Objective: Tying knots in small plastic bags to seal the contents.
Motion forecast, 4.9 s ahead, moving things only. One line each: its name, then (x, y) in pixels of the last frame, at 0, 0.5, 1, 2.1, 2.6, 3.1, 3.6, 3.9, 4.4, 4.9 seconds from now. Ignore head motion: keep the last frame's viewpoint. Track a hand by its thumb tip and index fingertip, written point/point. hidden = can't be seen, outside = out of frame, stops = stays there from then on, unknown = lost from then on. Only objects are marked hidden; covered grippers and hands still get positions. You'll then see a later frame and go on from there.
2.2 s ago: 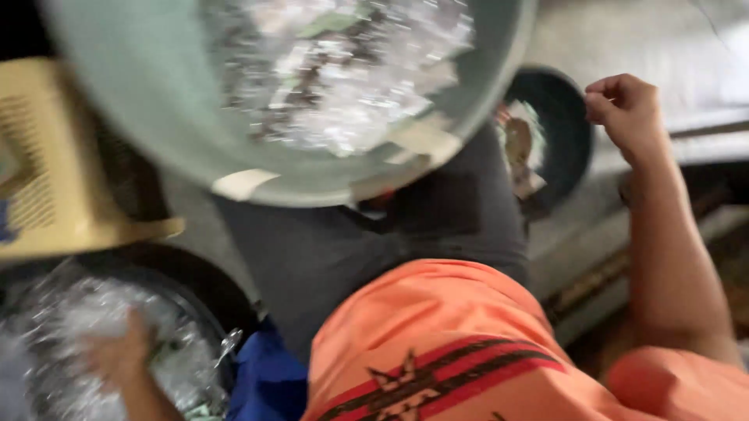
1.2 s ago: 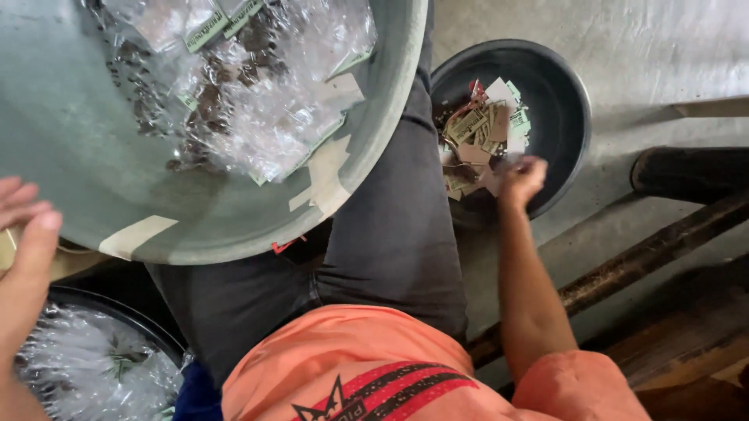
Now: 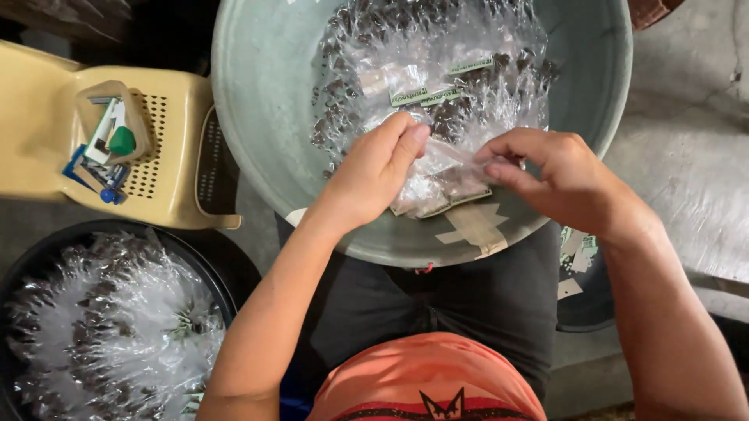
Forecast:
thin clear plastic tying strip: (451, 153) (410, 104) (506, 134) (636, 203) (619, 201) (601, 143) (534, 145) (484, 143) (481, 148) (475, 145)
bunch of labeled clear spice packets: hidden hidden hidden hidden (447, 182) (444, 175) (454, 108) (469, 133) (463, 141) (472, 152)
left hand: (426, 132)/(411, 158) (371, 100)/(382, 106) (505, 138)/(484, 156) (466, 92)/(474, 103) (441, 150)/(436, 178) (445, 162)/(453, 156) (454, 128)/(461, 114) (464, 149)/(481, 126) (479, 152)/(481, 151) (468, 145)/(466, 146)
right hand: (490, 171)/(480, 163) (534, 152)/(539, 152) (512, 104)/(508, 128) (665, 132)/(672, 138) (631, 134)/(640, 137) (603, 142)/(607, 145) (527, 137)/(529, 133) (489, 138)/(492, 139) (481, 157)/(483, 153) (501, 148)/(500, 155)

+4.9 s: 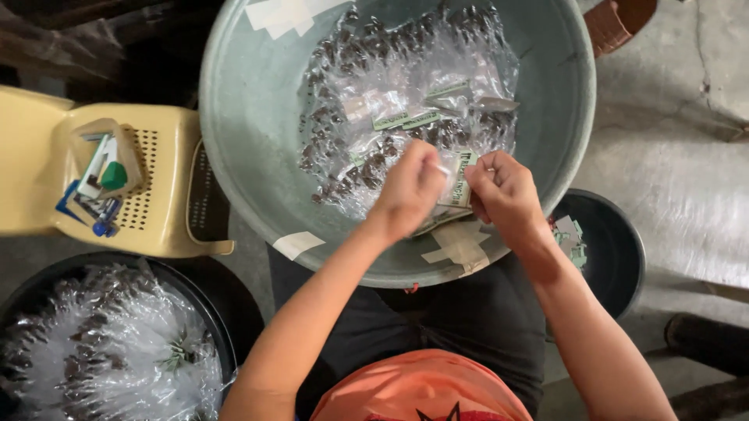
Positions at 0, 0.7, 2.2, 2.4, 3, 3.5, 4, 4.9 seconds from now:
thin clear plastic tying strip: (447, 171) (547, 192) (553, 176) (550, 163) (495, 166) (475, 174) (546, 163) (501, 163)
bunch of labeled clear spice packets: (445, 178) (492, 186) (497, 182) (498, 173) (472, 194) (472, 193) (478, 166) (456, 193)
small clear spice packet: hidden (497, 111) (490, 95) (490, 86) (478, 140) hidden hidden hidden
small clear spice packet: hidden hidden hidden hidden hidden hidden (427, 68) (479, 129)
left hand: (440, 171)/(438, 172) (450, 172)/(459, 169) (499, 101)/(499, 101) (487, 99)/(489, 95) (470, 160)/(486, 148) (457, 169)/(463, 167) (441, 89)/(450, 96) (464, 152)/(482, 134)
right hand: (472, 172)/(472, 179) (560, 190)/(582, 208) (547, 172)/(552, 170) (542, 158)/(548, 154) (491, 159)/(498, 166) (491, 187)/(503, 183) (565, 161)/(565, 158) (490, 142)/(490, 143)

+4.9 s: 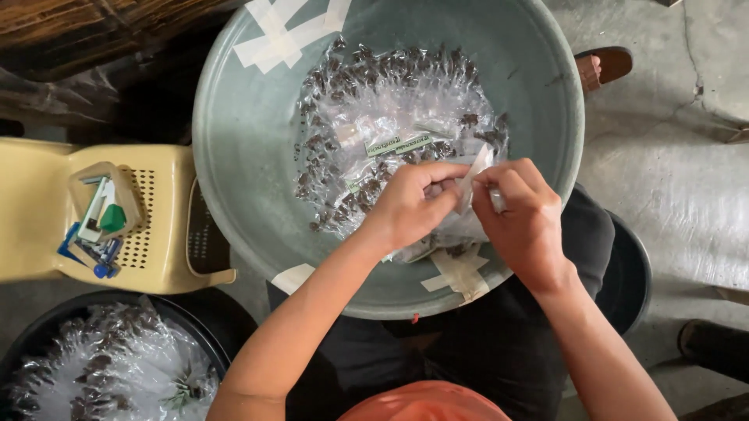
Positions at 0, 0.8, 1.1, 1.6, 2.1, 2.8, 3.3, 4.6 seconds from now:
thin clear plastic tying strip: (494, 199) (486, 196) (539, 201) (542, 210) (503, 204) (481, 203) (513, 197) (493, 198)
bunch of labeled clear spice packets: (451, 232) (466, 223) (439, 210) (470, 209) (453, 215) (458, 227) (480, 226) (456, 227)
small clear spice packet: (470, 166) (478, 183) hidden hidden hidden hidden hidden hidden
small clear spice packet: hidden hidden (376, 122) (368, 123) (427, 158) (453, 172) hidden hidden
left hand: (457, 189)/(474, 171) (469, 186)/(467, 182) (524, 199)/(521, 190) (374, 149)/(376, 145) (419, 170)/(429, 161) (457, 197)/(460, 194) (503, 187)/(504, 180) (458, 180)/(470, 175)
right hand: (482, 178)/(482, 180) (489, 204)/(496, 191) (538, 203)/(540, 199) (541, 207)/(537, 203) (473, 190)/(476, 187) (461, 199)/(466, 186) (511, 202)/(514, 198) (473, 184)/(475, 178)

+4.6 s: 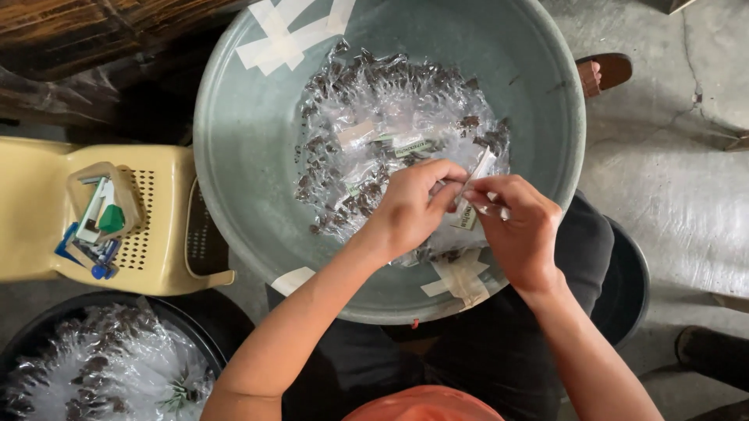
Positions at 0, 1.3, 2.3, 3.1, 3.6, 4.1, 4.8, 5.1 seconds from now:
thin clear plastic tying strip: (494, 206) (521, 201) (490, 194) (506, 195) (501, 201) (451, 191) (463, 199) (514, 201)
bunch of labeled clear spice packets: (456, 234) (465, 202) (457, 222) (462, 213) (450, 204) (422, 224) (447, 227) (426, 202)
small clear spice packet: hidden (400, 112) (454, 164) hidden hidden hidden hidden hidden
small clear spice packet: hidden hidden (347, 122) (347, 122) (350, 133) (412, 158) (431, 167) hidden
left hand: (459, 187)/(471, 182) (393, 132)/(395, 145) (464, 185)/(470, 181) (464, 167)/(462, 177) (346, 151)/(350, 147) (418, 178)/(423, 161) (447, 190)/(450, 189) (508, 205)/(505, 199)
right hand: (474, 191)/(476, 186) (531, 208)/(529, 207) (470, 182)/(471, 172) (526, 198)/(529, 191) (511, 206)/(510, 204) (437, 182)/(439, 183) (451, 201)/(458, 191) (520, 212)/(520, 196)

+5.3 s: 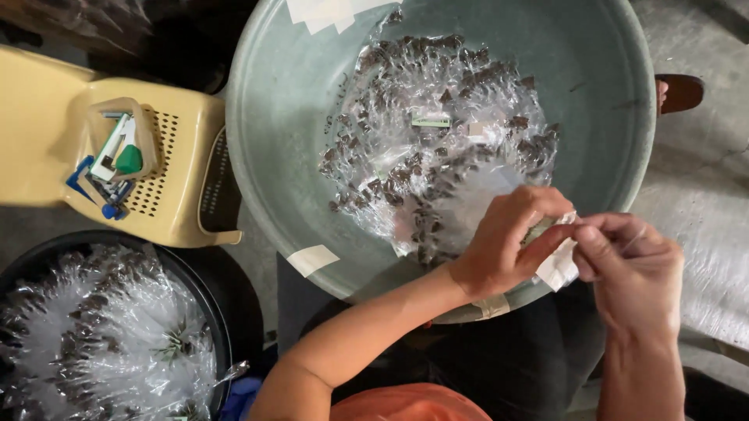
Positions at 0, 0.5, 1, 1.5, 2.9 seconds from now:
thin clear plastic tying strip: (583, 225) (577, 234) (560, 228) (544, 216) (490, 203)
bunch of labeled clear spice packets: (482, 213) (494, 219) (494, 218) (484, 218) (464, 234)
small clear spice packet: (377, 146) (371, 128) (350, 118) (362, 118) (492, 179)
left hand: (567, 230)/(570, 211) (375, 175)/(384, 165) (337, 156)/(356, 142) (349, 142)/(356, 127) (475, 198)/(478, 194)
right hand: (583, 232)/(584, 228) (597, 242)/(596, 239) (576, 234)/(573, 228) (557, 221)/(553, 218) (482, 201)/(483, 198)

